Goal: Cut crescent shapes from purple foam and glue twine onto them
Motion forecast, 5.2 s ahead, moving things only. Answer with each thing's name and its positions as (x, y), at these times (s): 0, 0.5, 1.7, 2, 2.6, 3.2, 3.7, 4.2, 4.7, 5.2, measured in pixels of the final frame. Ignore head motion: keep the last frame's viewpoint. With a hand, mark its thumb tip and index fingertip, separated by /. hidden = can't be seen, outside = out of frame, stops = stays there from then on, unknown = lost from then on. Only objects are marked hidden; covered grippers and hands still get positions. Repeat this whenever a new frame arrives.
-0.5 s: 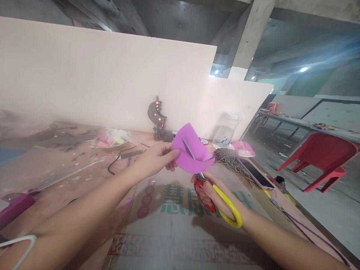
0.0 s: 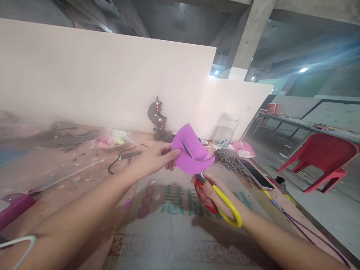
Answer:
purple foam crescent: (189, 166) (195, 171) (197, 167) (197, 166) (200, 175) (202, 174) (203, 174) stops
leaf-shaped purple foam piece: hidden hidden (197, 147) (197, 146) (202, 156) (203, 154) stops
left hand: (181, 150)/(175, 161) (182, 152)/(177, 162) (184, 153)/(178, 164) (184, 153)/(178, 164) (183, 153)/(178, 164) (185, 155)/(180, 167) stops
right hand: (203, 182)/(195, 185) (205, 185)/(195, 188) (204, 182)/(197, 185) (204, 182)/(196, 185) (202, 189)/(198, 194) (201, 187)/(203, 195) (197, 186)/(203, 194) (197, 185)/(203, 194) (197, 185)/(201, 191) (197, 184)/(200, 190)

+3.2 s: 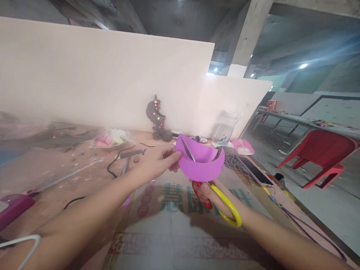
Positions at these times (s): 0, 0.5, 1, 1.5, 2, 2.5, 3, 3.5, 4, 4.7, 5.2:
purple foam crescent: (201, 172) (202, 171) (202, 170) (202, 170) (202, 169) (202, 169) (208, 177) (209, 176) stops

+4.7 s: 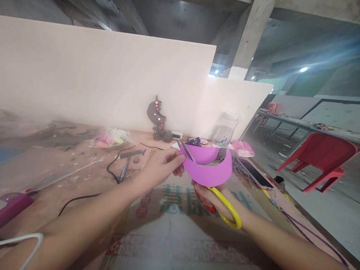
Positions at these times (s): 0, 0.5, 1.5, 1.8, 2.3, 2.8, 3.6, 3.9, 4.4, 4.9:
scissors with red and yellow handles: (206, 186) (206, 186) (206, 185) (206, 185) (206, 185) (206, 181) (217, 171) stops
purple foam crescent: (210, 175) (210, 175) (215, 185) (216, 185) (217, 183) (209, 178) (192, 170) (212, 182) (216, 184) (213, 181)
leaf-shaped purple foam piece: (204, 154) (203, 154) (207, 161) (206, 161) (205, 160) (202, 169) (199, 182) (197, 182) (196, 182) (195, 180)
left hand: (186, 156)/(182, 167) (187, 156)/(182, 168) (187, 161)/(183, 173) (187, 161)/(183, 174) (189, 161)/(184, 173) (187, 158)/(182, 170) (179, 158)/(175, 167) (192, 179)/(189, 171) (192, 186)/(188, 180) (195, 185)/(192, 179)
right hand: (195, 184)/(200, 193) (194, 183)/(203, 199) (193, 188)/(194, 191) (191, 187)/(191, 189) (193, 186)/(196, 193) (192, 181)/(192, 175) (208, 160)/(204, 162) (214, 164)/(211, 165) (215, 167)/(207, 166) (212, 167)/(205, 165)

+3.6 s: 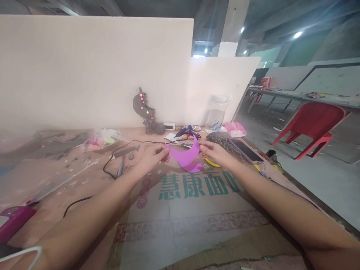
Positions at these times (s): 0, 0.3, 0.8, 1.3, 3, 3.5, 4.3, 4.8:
purple foam crescent: (186, 157) (206, 166) (209, 167) (207, 165) (198, 166) (193, 162) (185, 164) (185, 164)
leaf-shaped purple foam piece: (193, 168) (192, 168) (191, 168) (190, 166) hidden (103, 167) stops
left hand: (170, 149)/(168, 158) (186, 167)/(184, 159) (188, 172)/(184, 168) (190, 171)/(188, 166) unknown
right hand: (199, 146)/(196, 149) (205, 149)/(203, 150) (207, 152)/(199, 152) (204, 152)/(198, 151) (201, 152)/(196, 148) (202, 149)/(196, 146) (203, 152)/(203, 157) (208, 158)/(206, 162)

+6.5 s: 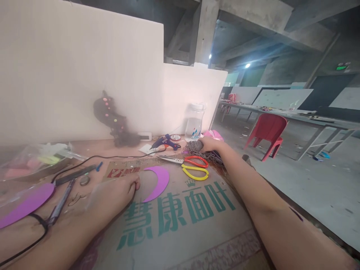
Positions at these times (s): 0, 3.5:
bundle of grey-brown twine: (200, 149) (270, 97)
right hand: (202, 153)/(197, 143) (273, 74)/(250, 81)

